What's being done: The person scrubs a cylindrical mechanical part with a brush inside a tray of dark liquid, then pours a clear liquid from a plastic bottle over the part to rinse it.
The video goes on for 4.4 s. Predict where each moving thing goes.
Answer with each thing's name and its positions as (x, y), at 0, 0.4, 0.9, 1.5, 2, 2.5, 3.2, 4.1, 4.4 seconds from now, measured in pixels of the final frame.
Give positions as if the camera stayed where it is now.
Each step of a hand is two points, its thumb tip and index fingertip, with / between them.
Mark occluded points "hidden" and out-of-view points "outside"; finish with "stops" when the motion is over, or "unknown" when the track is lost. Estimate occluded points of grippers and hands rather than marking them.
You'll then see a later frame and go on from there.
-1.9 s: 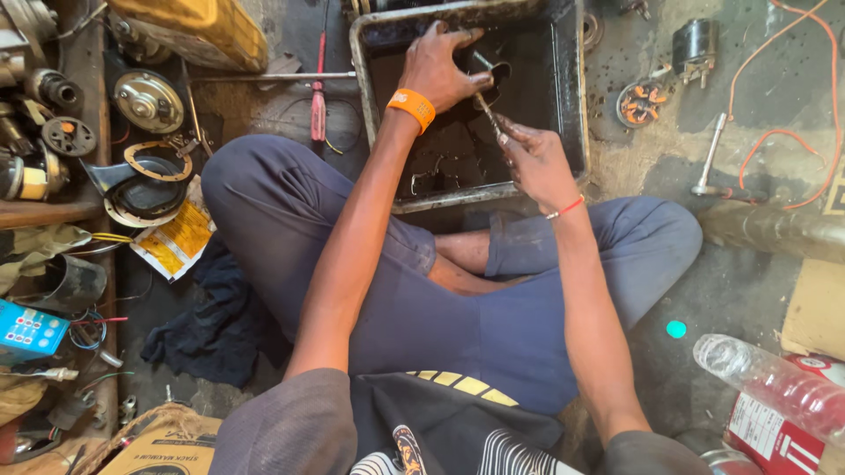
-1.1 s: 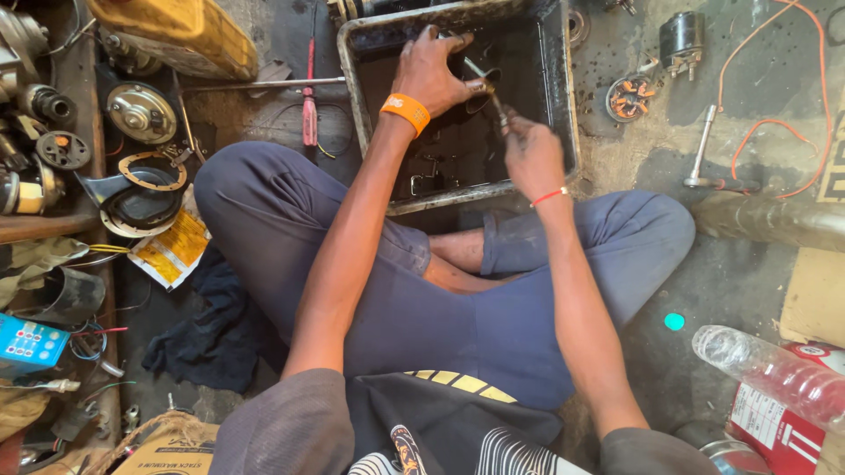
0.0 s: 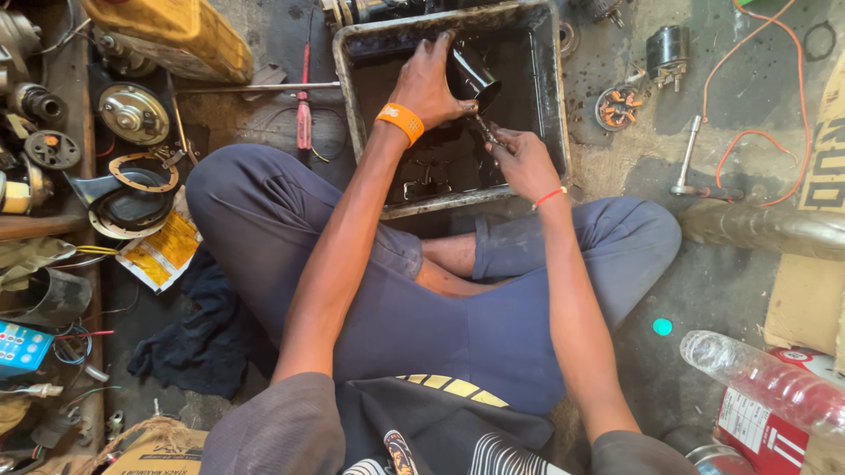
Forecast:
white toothbrush: (491, 135) (483, 131) (479, 134) (473, 134) (498, 136) (502, 137) (498, 122) (485, 133) (474, 135)
left hand: (474, 105)/(446, 28) (478, 90)/(443, 28) (473, 85)/(447, 35) (469, 89)/(447, 49) (483, 111)/(466, 44) (482, 119)/(473, 23) (472, 104)/(451, 35) (469, 96)/(459, 43) (471, 98)/(462, 44)
right hand: (490, 140)/(490, 129) (483, 139)/(483, 143) (482, 145)/(478, 144) (479, 153)/(478, 143) (496, 144)/(499, 133) (496, 140)/(501, 132) (504, 131)/(503, 123) (498, 145)/(495, 145) (486, 141)/(481, 139)

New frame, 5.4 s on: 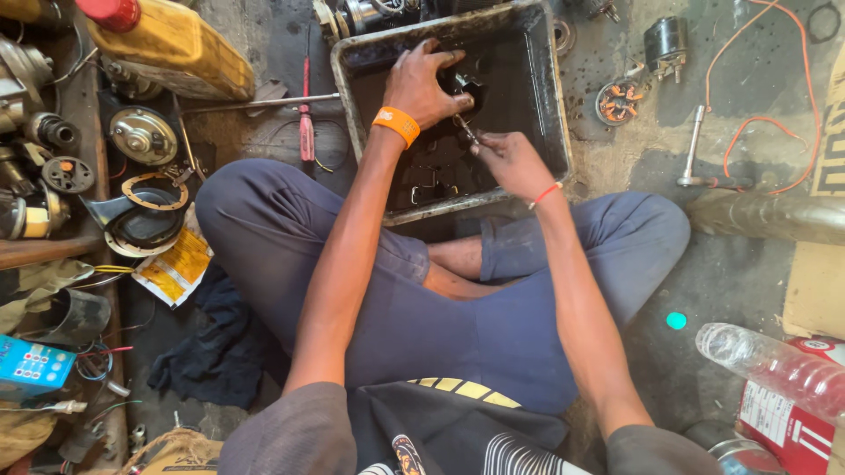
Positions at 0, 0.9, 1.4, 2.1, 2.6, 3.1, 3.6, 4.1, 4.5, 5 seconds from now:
black cylindrical metal housing: (463, 87) (470, 86) (466, 75) (459, 96) (474, 83) (465, 92) (458, 95) (472, 99) (486, 105) (497, 111)
white toothbrush: (473, 139) (497, 129) (493, 127) (497, 163) (540, 187) stops
plastic bottle with blue cap: (774, 214) (774, 214) (774, 214) (774, 214) (774, 214) (774, 214) (793, 223) (801, 210) (755, 181) (803, 132)
left hand: (466, 101)/(458, 52) (469, 134)/(454, 31) (470, 97)/(456, 43) (457, 126)/(472, 40) (494, 108)/(447, 47) (483, 119)/(442, 61) (476, 120)/(438, 60) (488, 131)/(448, 62) (494, 97)/(479, 68) (500, 89)/(485, 88)
right hand: (478, 147)/(476, 139) (496, 139)/(499, 129) (500, 145)/(497, 140) (497, 176)/(499, 154) (583, 236)/(582, 217) (793, 242)/(767, 206) (787, 224)/(781, 180) (791, 235)/(783, 198) (751, 200)/(735, 172) (742, 145)/(749, 135)

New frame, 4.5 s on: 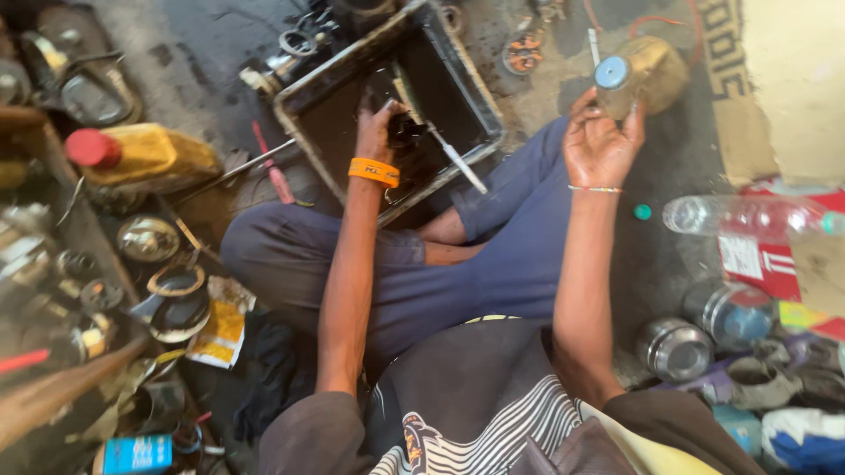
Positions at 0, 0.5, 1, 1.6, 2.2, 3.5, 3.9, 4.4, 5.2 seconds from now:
black cylindrical metal housing: (395, 110) (403, 112) (403, 117) (405, 122) (395, 122) (398, 113) (402, 115) (413, 110) (416, 115)
plastic bottle with blue cap: (640, 79) (634, 30) outside outside outside outside outside outside (517, 4)
left hand: (394, 102)/(376, 80) (391, 95)/(387, 96) (395, 104)/(402, 102) (380, 103)/(395, 97) (385, 103)/(397, 105) (386, 105)/(392, 104) (388, 105)/(395, 100) (433, 133)/(396, 80) (446, 139)/(399, 93)
right hand: (645, 98)/(622, 78) (588, 64)/(594, 51) (524, 3)/outside (521, 17)/outside outside outside (515, 19)/outside outside (504, 17)/outside

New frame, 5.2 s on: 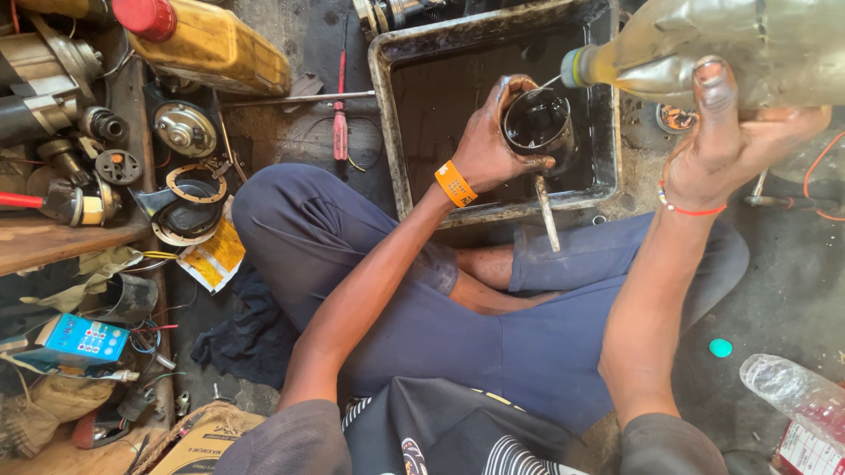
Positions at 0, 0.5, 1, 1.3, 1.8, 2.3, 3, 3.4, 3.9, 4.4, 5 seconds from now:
black cylindrical metal housing: (537, 124) (533, 117) (535, 120) (538, 123) (527, 115) (490, 115) (495, 116) (493, 113) (501, 108) (505, 111) (530, 100)
plastic bottle with blue cap: (726, 50) (713, 61) (738, 65) (733, 65) (752, 47) (734, 49) (668, 77) (674, 88) (682, 79) (672, 82) (738, 61)
left hand: (556, 166)/(533, 90) (554, 161)/(532, 79) (537, 147)/(537, 77) (535, 151)/(541, 81) (544, 148)/(518, 80) (460, 83)/(481, 87) (467, 83)/(507, 92) (463, 78)/(502, 85) (463, 78)/(501, 84) (472, 81)/(509, 89) (533, 134)/(518, 61)
right hand: (719, 72)/(799, 47) (710, 88)/(783, 57) (783, 91)/(754, 108) (767, 85)/(755, 91) (820, 68)/(804, 45) (787, 97)/(773, 86) (658, 115)/(741, 55) (675, 125)/(726, 91) (693, 114)/(706, 97) (680, 112)/(726, 98) (815, 108)/(790, 96)

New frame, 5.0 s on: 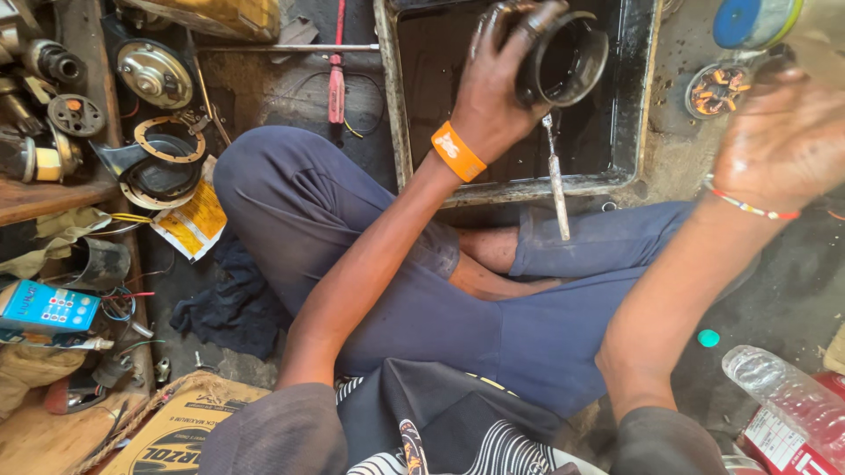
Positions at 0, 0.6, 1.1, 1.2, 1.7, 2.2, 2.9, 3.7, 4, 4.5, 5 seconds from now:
black cylindrical metal housing: (560, 59) (562, 65) (577, 90) (575, 89) (583, 86) (509, 80) (500, 68) (500, 65) (497, 65) (503, 57) (525, 45)
plastic bottle with blue cap: (799, 24) (741, 60) (735, 57) (722, 55) (747, 57) (728, 34) (743, 30) (715, 47) (697, 58) (708, 53) (769, 40)
left hand: (558, 100)/(552, 10) (548, 103)/(566, 12) (585, 140)/(565, 48) (591, 141)/(566, 44) (568, 123)/(593, 32) (482, 35)/(506, 40) (464, 34)/(515, 52) (465, 33)/(522, 54) (464, 31)/(528, 54) (457, 40)/(494, 18) (509, 48)/(498, 10)
right hand: outside (738, 84)/(778, 56) (742, 71)/(783, 45) (742, 69)/(765, 52) (766, 90)/(761, 75) (776, 34)/(755, 24) (788, 55)/(802, 32) (697, 70)/(771, 47) (669, 77)/(741, 48) (731, 71)/(797, 41) (828, 45)/(802, 23)

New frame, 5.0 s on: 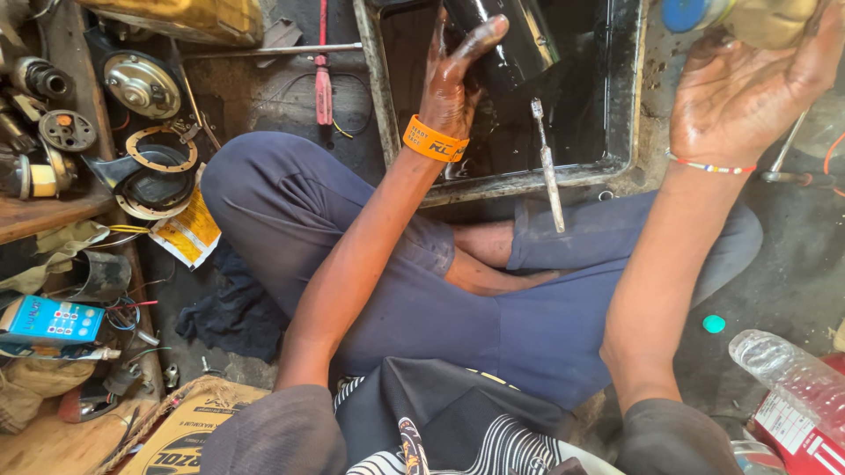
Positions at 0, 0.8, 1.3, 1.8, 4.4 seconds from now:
plastic bottle with blue cap: (759, 18) (787, 21) (731, 22) (742, 33) outside
left hand: (488, 41)/(476, 2) (518, 60)/(496, 11) (490, 32)/(519, 35) (483, 28)/(505, 13) unknown
right hand: (821, 21)/outside outside/(839, 5) (789, 46)/(767, 61) (821, 61)/(794, 68) outside

